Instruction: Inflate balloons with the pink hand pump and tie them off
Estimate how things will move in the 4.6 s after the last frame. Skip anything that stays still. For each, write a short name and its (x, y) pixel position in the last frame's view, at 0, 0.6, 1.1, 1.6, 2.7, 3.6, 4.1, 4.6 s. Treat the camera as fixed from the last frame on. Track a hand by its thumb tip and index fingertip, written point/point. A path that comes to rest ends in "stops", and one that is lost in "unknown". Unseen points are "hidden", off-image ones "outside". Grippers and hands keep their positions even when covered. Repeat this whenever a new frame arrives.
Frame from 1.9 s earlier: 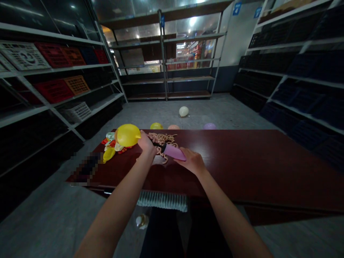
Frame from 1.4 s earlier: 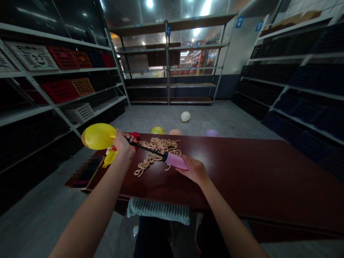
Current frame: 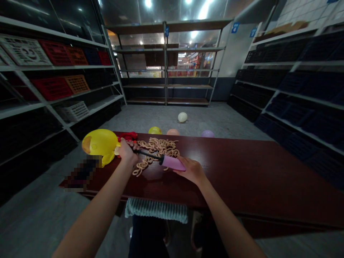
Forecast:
yellow printed balloon: (100, 143) (129, 101) (133, 131) (90, 144) (138, 124) (101, 112) (142, 123) (100, 144)
pink hand pump: (170, 162) (183, 152) (177, 156) (169, 162) (179, 155) (179, 155) (181, 153) (173, 163)
left hand: (124, 136)/(127, 143) (150, 105)/(156, 120) (152, 128)/(158, 139) (118, 136)/(120, 143) (157, 126)/(162, 137) (132, 110)/(139, 123) (162, 124)/(167, 136) (124, 135)/(129, 143)
right hand: (176, 169)/(178, 159) (182, 160)/(186, 153) (178, 164)/(181, 154) (176, 169)/(176, 160) (181, 162)/(182, 154) (181, 162)/(182, 154) (181, 161)/(181, 153) (178, 168)/(177, 159)

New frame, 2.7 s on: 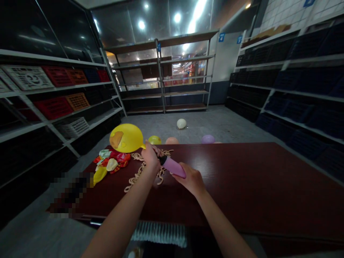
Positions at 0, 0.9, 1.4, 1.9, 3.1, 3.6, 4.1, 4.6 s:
yellow printed balloon: (126, 138) (83, 131) (129, 137) (87, 162) (119, 151) (81, 155) (133, 121) (114, 149)
pink hand pump: (172, 166) (170, 167) (174, 165) (165, 175) (169, 170) (166, 174) (175, 162) (169, 168)
left hand: (146, 138)/(152, 149) (118, 125)/(125, 138) (151, 136)/(156, 148) (114, 150)/(118, 159) (139, 148)/(144, 155) (107, 143)/(115, 152) (151, 127)/(157, 139) (136, 145)/(140, 152)
right hand: (175, 173)/(176, 165) (175, 174)/(176, 164) (175, 173)/(175, 164) (172, 180)/(171, 171) (173, 177)/(176, 167) (171, 180)/(173, 169) (177, 169)/(181, 162) (172, 177)/(175, 166)

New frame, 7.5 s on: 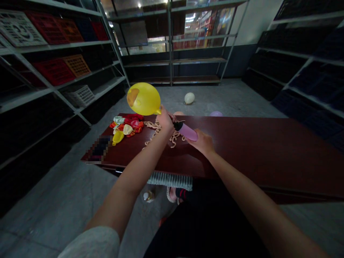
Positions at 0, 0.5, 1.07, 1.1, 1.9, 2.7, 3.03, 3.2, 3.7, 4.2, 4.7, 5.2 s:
yellow printed balloon: (144, 99) (123, 98) (137, 124) (138, 124) (144, 84) (150, 99) (124, 112) (109, 91) (156, 98) (124, 111) (120, 86) (144, 111)
left hand: (159, 101)/(167, 114) (145, 102)/(156, 114) (156, 118)/(165, 127) (157, 118)/(165, 127) (157, 98)/(163, 110) (164, 105)/(170, 118) (140, 103)/(146, 115) (133, 95)/(139, 108) (169, 102)/(175, 114) (145, 108)/(149, 115) (145, 88)/(152, 104) (160, 109)/(166, 120)

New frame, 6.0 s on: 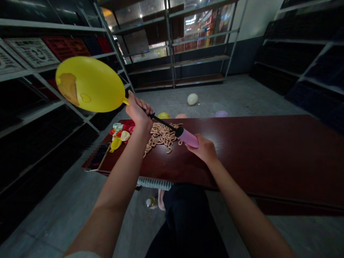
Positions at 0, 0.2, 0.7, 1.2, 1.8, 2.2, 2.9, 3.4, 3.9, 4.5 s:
yellow printed balloon: (90, 85) (128, 84) (129, 123) (93, 100) (150, 101) (126, 117) (134, 88) (136, 121) (99, 105) (146, 85)
pink hand pump: (187, 137) (188, 134) (182, 140) (182, 138) (190, 135) (182, 140) (189, 135) (182, 140) (180, 140) (190, 134)
left hand: (129, 90)/(138, 104) (154, 93)/(161, 107) (146, 111)/(154, 124) (123, 88)/(132, 105) (169, 101)/(174, 117) (143, 112)/(148, 120) (157, 94)/(162, 108) (155, 116)/(159, 127) (127, 102)/(131, 114) (168, 97)/(172, 114)

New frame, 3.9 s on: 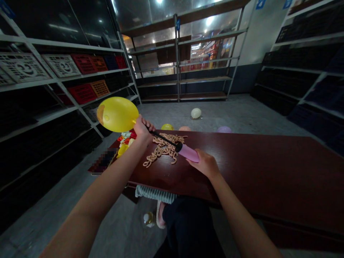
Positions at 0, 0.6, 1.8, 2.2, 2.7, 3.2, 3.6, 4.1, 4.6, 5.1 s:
yellow printed balloon: (118, 115) (161, 101) (143, 92) (158, 116) (117, 121) (134, 111) (158, 119) (127, 117) (143, 98) (161, 112)
pink hand pump: (187, 152) (196, 147) (196, 148) (192, 148) (185, 153) (192, 147) (193, 146) (187, 151) (193, 146) (193, 146)
left hand: (141, 113)/(144, 124) (178, 112)/(181, 126) (166, 101)/(169, 116) (174, 118)/(179, 131) (137, 117)/(142, 128) (149, 109)/(156, 120) (173, 119)/(177, 130) (147, 118)/(149, 125) (162, 104)/(166, 114) (174, 116)/(178, 128)
right hand: (189, 158)/(194, 155) (194, 153)/(200, 151) (194, 154)/(199, 153) (193, 154)/(198, 152) (189, 159)/(193, 155) (194, 154)/(200, 153) (194, 153)/(200, 152) (189, 157)/(195, 154) (194, 152)/(200, 152) (193, 153)/(200, 151)

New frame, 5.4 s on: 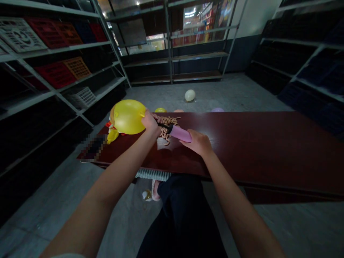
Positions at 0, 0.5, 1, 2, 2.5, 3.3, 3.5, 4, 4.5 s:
yellow printed balloon: (129, 117) (107, 100) (156, 90) (132, 112) (154, 109) (113, 102) (140, 83) (150, 111) (113, 113)
pink hand pump: (180, 133) (197, 139) (203, 135) (198, 137) (200, 136) (200, 135) (204, 133) (197, 136) (191, 141)
left hand: (146, 106)/(152, 116) (138, 101)/(145, 113) (178, 108)/(182, 119) (144, 105)/(152, 115) (171, 108)/(178, 120) (143, 98)/(152, 110) (165, 97)/(173, 109) (170, 108)/(176, 119) (136, 108)/(141, 119)
right hand: (181, 140)/(187, 135) (200, 145)/(205, 139) (202, 142)/(209, 137) (201, 143)/(207, 138) (201, 141)/(207, 136) (202, 141)/(208, 137) (204, 138)/(211, 135) (199, 141)/(207, 138) (195, 147)/(202, 143)

